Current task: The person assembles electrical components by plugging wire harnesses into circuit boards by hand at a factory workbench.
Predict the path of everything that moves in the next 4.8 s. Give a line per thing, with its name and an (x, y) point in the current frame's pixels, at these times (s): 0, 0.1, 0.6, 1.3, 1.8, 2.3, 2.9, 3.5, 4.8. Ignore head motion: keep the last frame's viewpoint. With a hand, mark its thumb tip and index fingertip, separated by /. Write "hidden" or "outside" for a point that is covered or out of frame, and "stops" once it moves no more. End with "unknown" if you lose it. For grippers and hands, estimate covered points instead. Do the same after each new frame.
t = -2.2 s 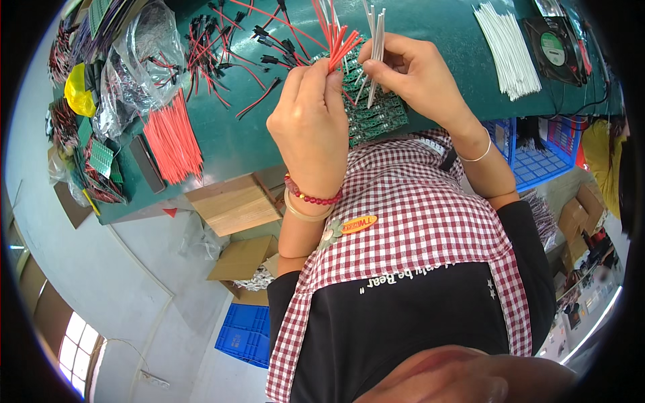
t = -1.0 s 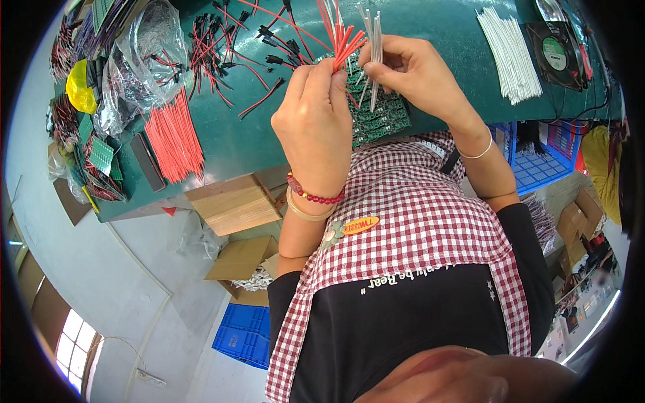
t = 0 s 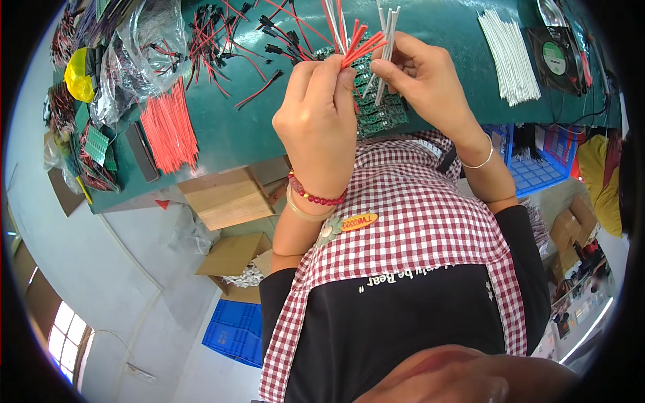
bunch of red wires: (353, 54) (352, 54) (348, 54) (349, 55) (343, 79) (349, 71) (352, 68) (354, 86) (362, 85)
bunch of white wires: (386, 54) (383, 52) (374, 57) (371, 57) (363, 62) (404, 65) (397, 67) (377, 67) (395, 80)
left hand: (346, 72)/(339, 63) (346, 73)/(339, 64) (339, 69)/(335, 64) (344, 75)/(337, 67) (342, 93)/(332, 85) (345, 85)/(337, 77) (349, 85)/(339, 74) (352, 101)/(342, 89) (350, 96)/(345, 86)
right hand: (374, 64)/(380, 61) (371, 63)/(376, 58) (367, 62)/(375, 57) (364, 61)/(375, 57) (358, 74)/(361, 63) (393, 77)/(390, 71) (381, 76)/(386, 73) (368, 82)/(375, 74) (379, 88)/(391, 84)

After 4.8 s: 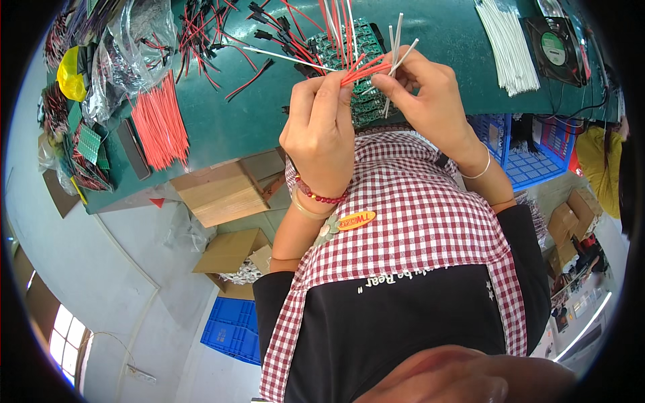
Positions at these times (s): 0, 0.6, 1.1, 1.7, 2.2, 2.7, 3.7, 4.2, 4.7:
bunch of red wires: (359, 73) (359, 73) (361, 72) (357, 64) (329, 119) (340, 107) (355, 91) (342, 100) (354, 104)
bunch of white wires: (393, 68) (393, 59) (426, 64) (430, 67) (412, 81) (398, 84) (393, 81) (373, 78) (403, 87)
left hand: (345, 84)/(340, 73) (346, 84)/(341, 73) (349, 84)/(344, 74) (348, 82)/(342, 70) (353, 134)/(350, 120) (344, 107)/(336, 102) (353, 99)/(346, 88) (356, 104)/(341, 104) (356, 102)/(344, 104)
right hand: (376, 76)/(388, 71) (382, 74)/(378, 50) (414, 70)/(410, 66) (416, 79)/(410, 73) (394, 96)/(392, 87) (384, 95)/(386, 88) (380, 92)/(384, 88) (367, 94)/(375, 84) (387, 100)/(392, 95)

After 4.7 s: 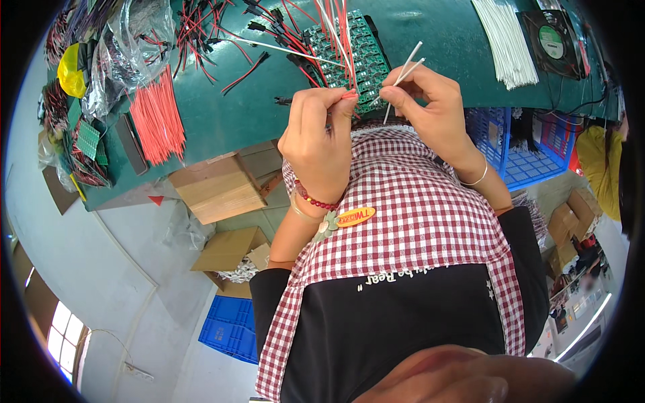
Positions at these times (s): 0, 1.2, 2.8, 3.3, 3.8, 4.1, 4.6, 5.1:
bunch of red wires: (349, 96) (354, 91) (347, 96) (358, 118) (208, 120) (166, 83) hidden hidden
bunch of white wires: (399, 79) (377, 78) hidden (412, 71) (497, 28) hidden hidden hidden
bunch of red-black connector harnesses: (195, 28) (195, 28) (195, 28) (195, 28) (195, 28) (195, 28) (181, 27) (192, 24)
left hand: (351, 94)/(339, 96) (355, 97)/(345, 98) (354, 99)/(341, 100) (358, 96)/(339, 85) (200, 101)/(195, 100) (171, 87)/(165, 90) (207, 30)/(189, 30) (203, 28)/(203, 37)
right hand: (383, 92)/(388, 87) (367, 96)/(372, 86) unknown

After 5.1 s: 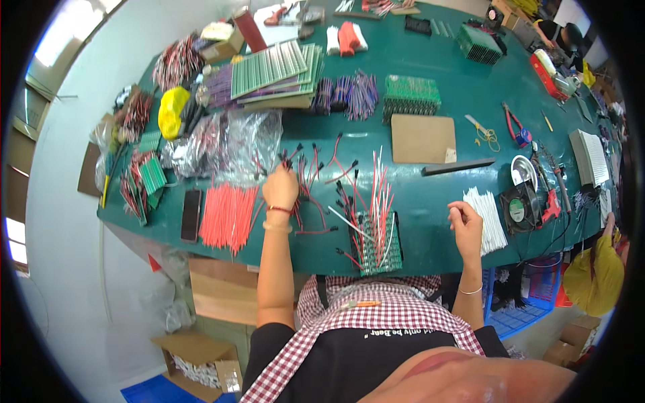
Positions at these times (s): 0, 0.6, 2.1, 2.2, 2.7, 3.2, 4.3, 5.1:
bunch of red-black connector harnesses: (286, 164) (266, 163) (364, 217) (375, 223) (385, 230) (329, 224) (311, 224) (309, 224)
red-black connector harness: hidden hidden (406, 212) (408, 211) (426, 228) (390, 184) (392, 187) (396, 185)
left hand: (290, 171)/(285, 177) (270, 155)/(279, 155) (379, 217)/(388, 225) (387, 219)/(396, 223) (396, 227)/(403, 233) (325, 223)/(336, 219) (317, 225)/(328, 223) (316, 225)/(327, 222)
right hand: (453, 207)/(450, 206) (448, 199)/(443, 199) (416, 183)/(409, 188) (418, 185)/(412, 187) (411, 239)/(407, 235) (383, 196)/(383, 193) stops

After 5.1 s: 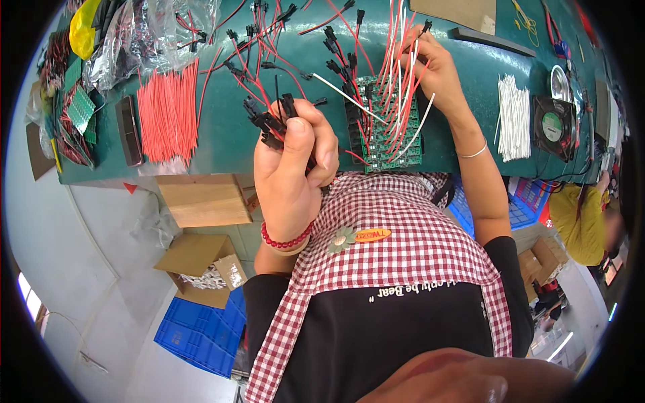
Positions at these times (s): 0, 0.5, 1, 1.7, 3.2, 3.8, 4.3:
bunch of red-black connector harnesses: (279, 123) (280, 123) (280, 124) (280, 125) (285, 126) (345, 136) (391, 164)
red-black connector harness: (413, 43) (419, 46) (420, 48) (418, 51) (420, 55) (397, 38) (401, 41)
right hand: (399, 57)/(397, 52) (404, 61)/(405, 55) (406, 64)/(408, 55) (405, 68)/(407, 56) (405, 70)/(408, 58) (393, 69)/(397, 59) (424, 154)/(418, 138)

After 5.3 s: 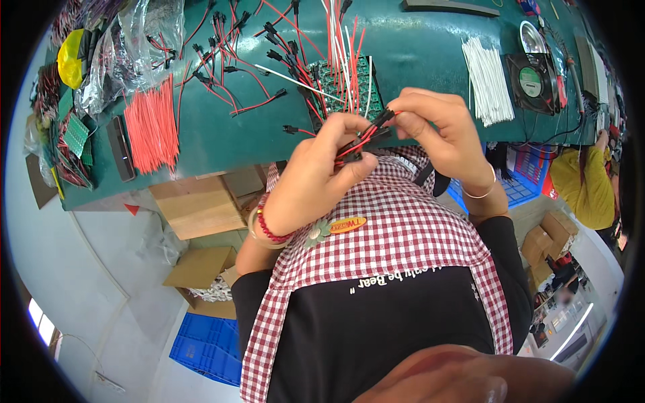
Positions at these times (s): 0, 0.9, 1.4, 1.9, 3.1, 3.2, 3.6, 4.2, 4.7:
bunch of red-black connector harnesses: (361, 139) (353, 133) (362, 111) (328, 117) (256, 129) (256, 128) (252, 120) (206, 132) (336, 139)
red-black connector harness: (375, 125) (381, 119) (423, 75) (424, 68) (366, 33) (363, 36) (371, 53) hidden hidden
red-black connector harness: hidden hidden hidden hidden (305, 186) (308, 187) (322, 183) (377, 134) (416, 149)
left hand: (373, 159)/(361, 130) (353, 139)/(373, 156) (372, 117)/(364, 115) (349, 123)/(354, 125) (264, 133)/(291, 147) (263, 134)/(290, 149) (261, 124)/(289, 138) (229, 121)/(256, 118) (369, 146)/(359, 135)
right hand: (398, 121)/(388, 116) (402, 116)/(407, 108) (413, 87)/(402, 85) (395, 90)/(398, 86) (361, 54)/(359, 44) (361, 56)/(357, 47) (353, 61)/(354, 49) (400, 135)/(402, 131) (395, 159)/(393, 140)

